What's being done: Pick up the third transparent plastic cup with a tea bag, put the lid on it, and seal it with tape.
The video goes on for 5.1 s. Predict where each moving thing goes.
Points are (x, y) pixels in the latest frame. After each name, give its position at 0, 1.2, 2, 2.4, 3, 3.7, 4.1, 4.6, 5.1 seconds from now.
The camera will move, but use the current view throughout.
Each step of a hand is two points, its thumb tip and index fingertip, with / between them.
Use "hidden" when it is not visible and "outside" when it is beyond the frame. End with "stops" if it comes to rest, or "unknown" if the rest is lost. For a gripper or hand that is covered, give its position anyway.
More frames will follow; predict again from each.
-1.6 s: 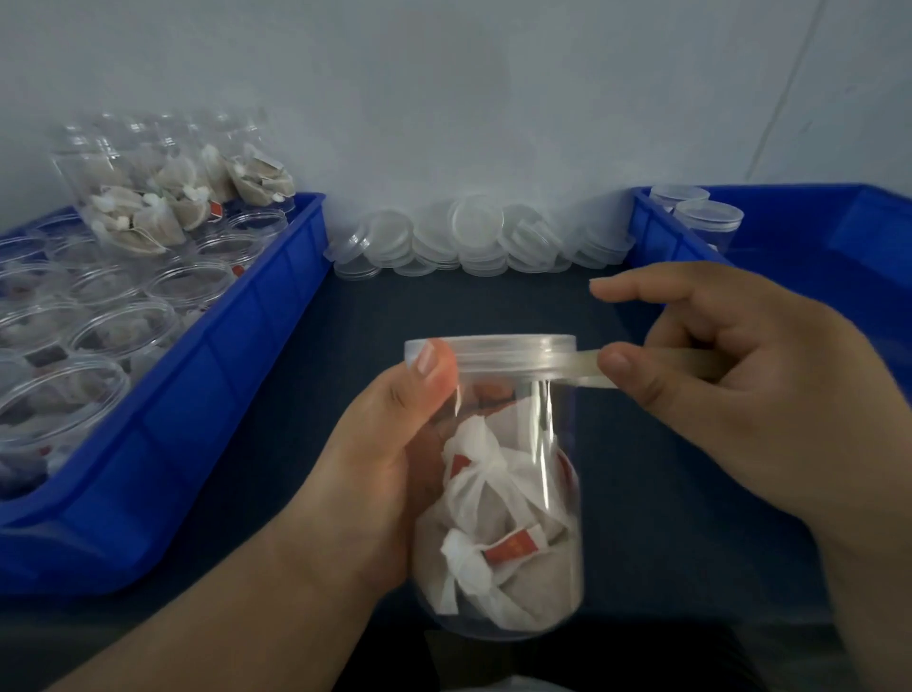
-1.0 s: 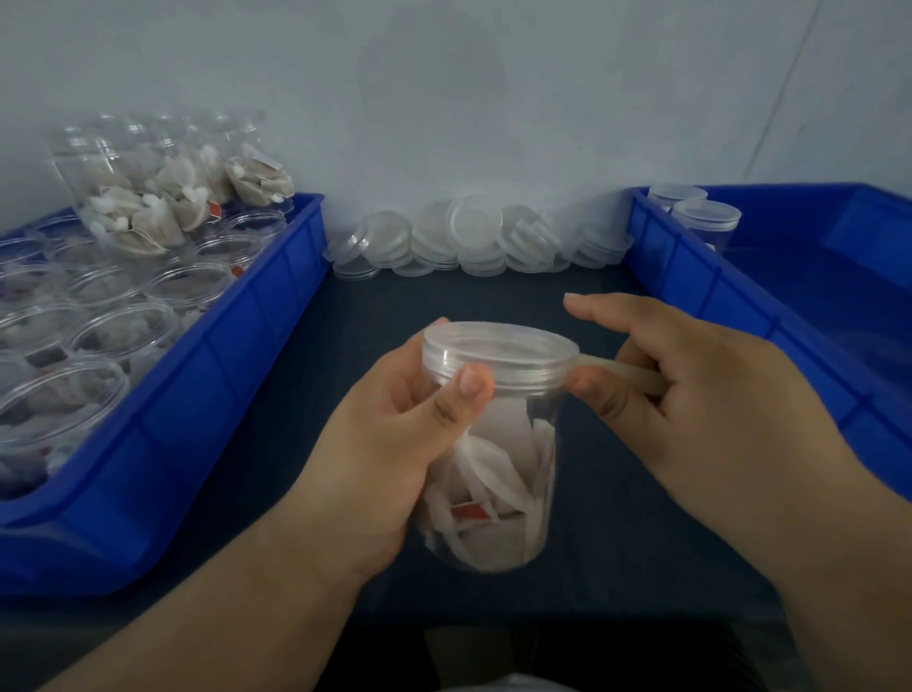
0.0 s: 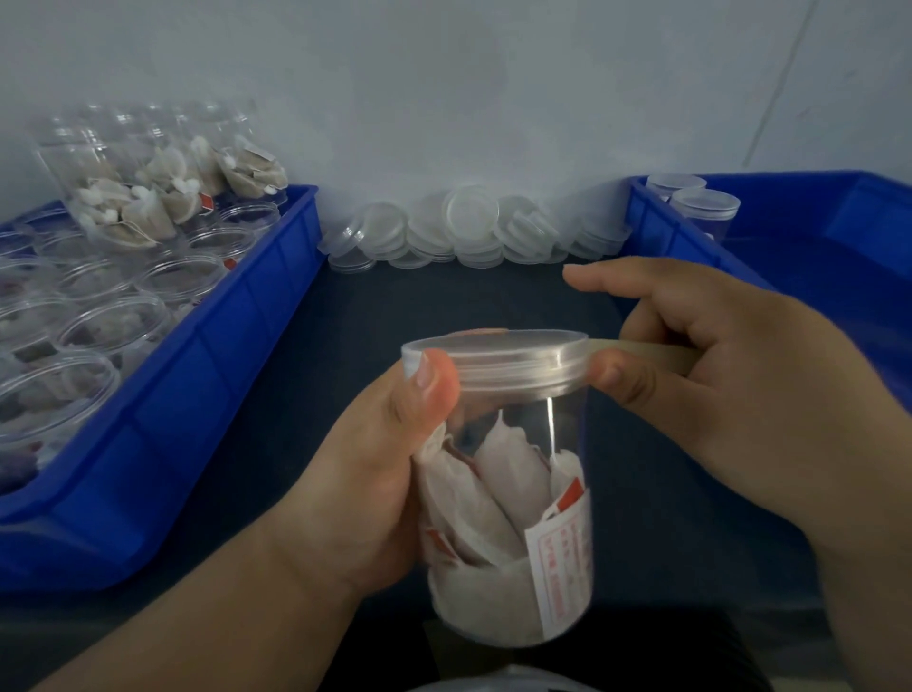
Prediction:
clear lidded plastic cup with tea bags: (503, 485) (500, 481) (471, 457) (498, 485) (481, 452) (489, 475) (487, 480) (472, 426) (477, 411)
roll of clear yellowish tape: (648, 358) (651, 358) (622, 356) (659, 349) (605, 376) (629, 396) (619, 406) (592, 386) (598, 326)
left hand: (466, 371)/(533, 362) (469, 406)/(501, 347) (474, 398)/(445, 317) (473, 392)/(506, 345) (541, 424)/(425, 277) (558, 450)/(450, 292) (536, 429)/(472, 347) (535, 433)/(452, 321) (509, 373)/(458, 284)
right hand: (584, 346)/(552, 259) (582, 344)/(550, 288) (600, 343)/(558, 253) (588, 342)/(567, 250) (553, 374)/(522, 290) (561, 403)/(551, 414) (549, 416)/(544, 427) (529, 376)/(512, 371) (576, 309)/(583, 340)

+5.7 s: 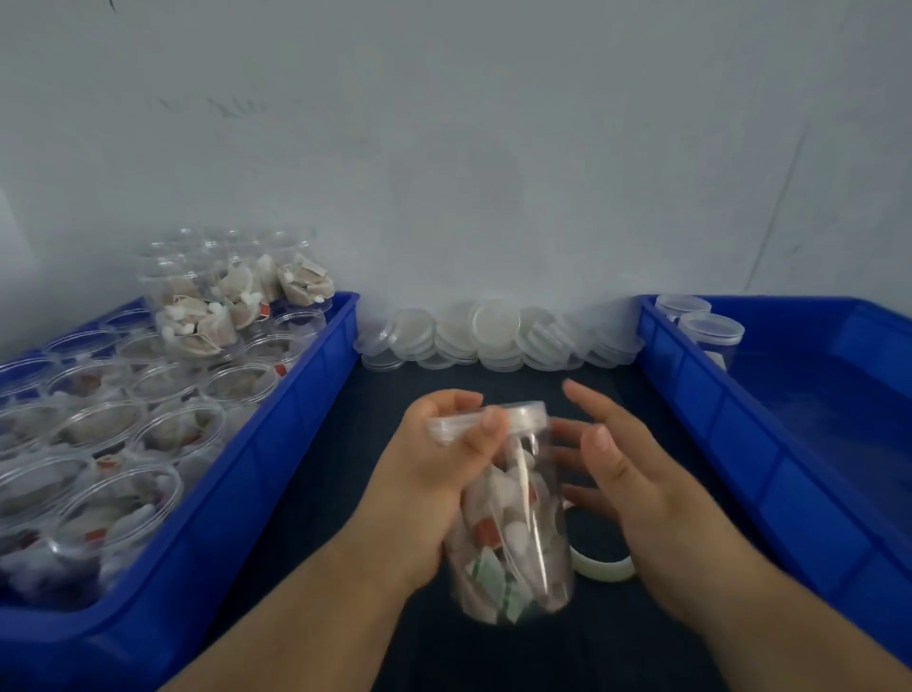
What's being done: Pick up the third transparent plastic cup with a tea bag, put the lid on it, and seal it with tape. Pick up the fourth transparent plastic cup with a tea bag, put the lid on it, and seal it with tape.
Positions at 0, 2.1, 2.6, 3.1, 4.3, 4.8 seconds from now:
clear lidded plastic cup with tea bags: (503, 511) (731, 312) stops
clear plastic cup with tea bags: (188, 314) (188, 314) (188, 314) (203, 279) hidden hidden

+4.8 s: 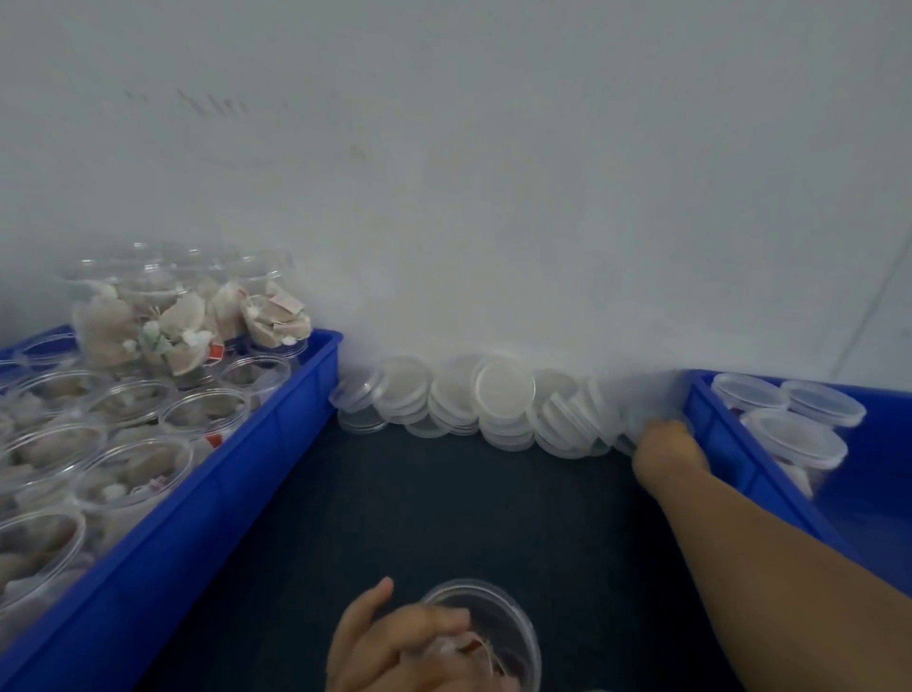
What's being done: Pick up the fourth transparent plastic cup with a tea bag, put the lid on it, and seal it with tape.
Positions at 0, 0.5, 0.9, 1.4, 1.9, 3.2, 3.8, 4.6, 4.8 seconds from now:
clear plastic cup with tea bags: hidden (466, 688) outside outside outside outside outside outside outside
translucent round plastic lid: hidden (670, 383) (498, 644) outside outside outside (470, 659) outside outside

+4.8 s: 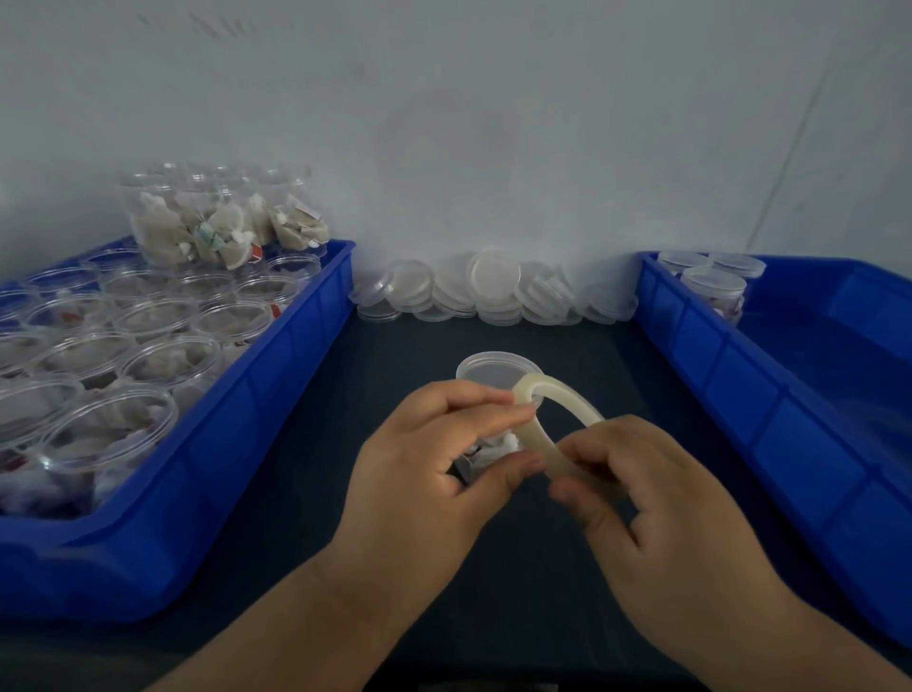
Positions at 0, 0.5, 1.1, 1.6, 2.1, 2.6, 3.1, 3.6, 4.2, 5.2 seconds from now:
clear plastic cup with tea bags: (493, 421) (493, 421) (493, 421) (493, 421) (493, 421) (512, 431) (520, 446) (518, 460) (524, 471) (535, 500)
translucent round plastic lid: (499, 375) (499, 375) (499, 375) (499, 375) (499, 375) (514, 360) (521, 363) (518, 371) (522, 376) (537, 392)
roll of clear yellowish tape: (570, 435) (576, 445) (549, 566) (590, 466) (621, 389) (622, 331) (624, 336) (617, 343) (628, 340) (653, 453)
left hand: (541, 452)/(536, 399) (527, 467)/(526, 464) (527, 448)/(546, 427) (556, 482)/(592, 398) (500, 438)/(441, 328) (544, 432)/(501, 334) (587, 424)/(510, 339) (553, 406)/(508, 350) (530, 387)/(507, 356) (512, 380)/(519, 387)
right hand: (552, 490)/(538, 467) (543, 487)/(531, 441) (553, 484)/(511, 442) (531, 493)/(508, 492) (570, 418)/(558, 426) (565, 389)/(566, 406) (559, 392)/(567, 414) (558, 387)/(561, 419) (582, 384)/(595, 425) (642, 390)/(609, 330)

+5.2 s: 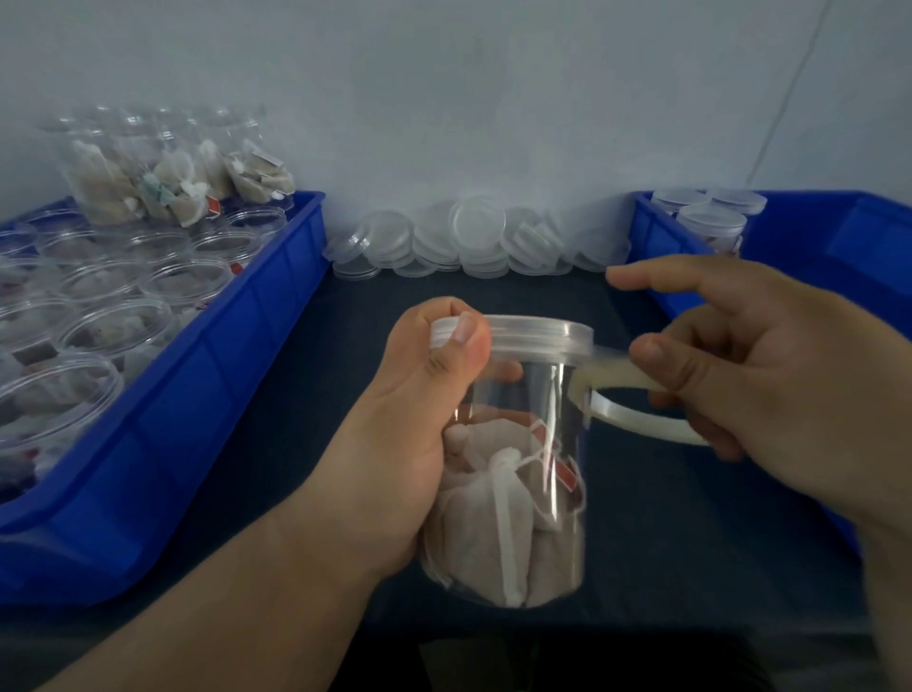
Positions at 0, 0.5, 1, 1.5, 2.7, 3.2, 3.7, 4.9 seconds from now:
clear plastic cup with tea bags: (507, 462) (518, 463) (529, 479) (506, 455) (524, 459) (497, 472) (520, 487) (498, 474)
translucent round plastic lid: (512, 335) (509, 331) (519, 338) (495, 352) (516, 349) (491, 366) (515, 369) (496, 352)
roll of clear yellowish tape: (648, 401) (655, 353) (659, 351) (614, 369) (648, 370) (632, 388) (639, 395) (620, 376)
left hand: (483, 324)/(494, 333) (472, 334)/(492, 340) (469, 337)/(536, 346) (547, 356)/(560, 333) (479, 349)/(516, 336) (508, 400)/(497, 352) (505, 382)/(537, 349) (484, 362)/(515, 383)
right hand: (637, 326)/(597, 259) (631, 324)/(616, 259) (615, 316)/(567, 290) (551, 366)/(543, 319) (583, 352)/(559, 292) (630, 349)/(576, 290) (605, 393)/(573, 313) (621, 347)/(598, 281)

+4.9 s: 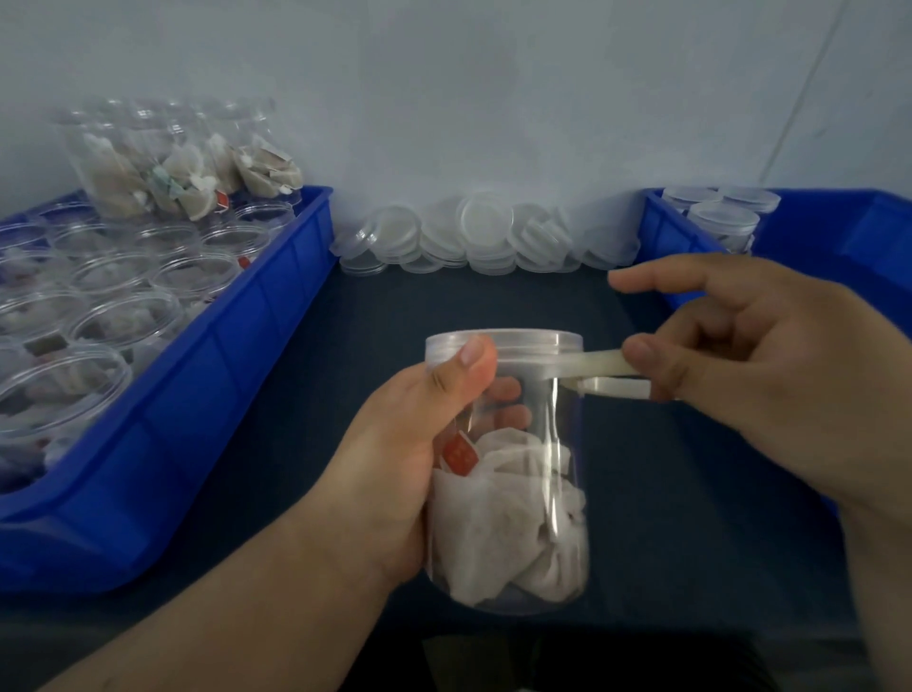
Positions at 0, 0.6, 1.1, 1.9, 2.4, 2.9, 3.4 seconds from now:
clear plastic cup with tea bags: (506, 471) (507, 458) (495, 458) (508, 481) (476, 468) (475, 466) (486, 441)
translucent round plastic lid: (504, 348) (512, 343) (501, 355) (506, 356) (480, 371) (481, 379) (492, 369)
roll of clear yellowish tape: (631, 374) (642, 373) (632, 383) (640, 382) (597, 421) (604, 391) (618, 393)
left hand: (493, 358)/(523, 380) (482, 336)/(524, 366) (550, 366)/(546, 336) (484, 351)/(527, 359) (539, 402)/(468, 319) (538, 417)/(467, 324) (574, 432)/(487, 325)
right hand: (632, 344)/(609, 277) (596, 349)/(569, 283) (568, 382)/(551, 291) (600, 346)/(569, 293) (548, 398)/(525, 333) (572, 402)/(547, 393) (565, 391)/(541, 385)

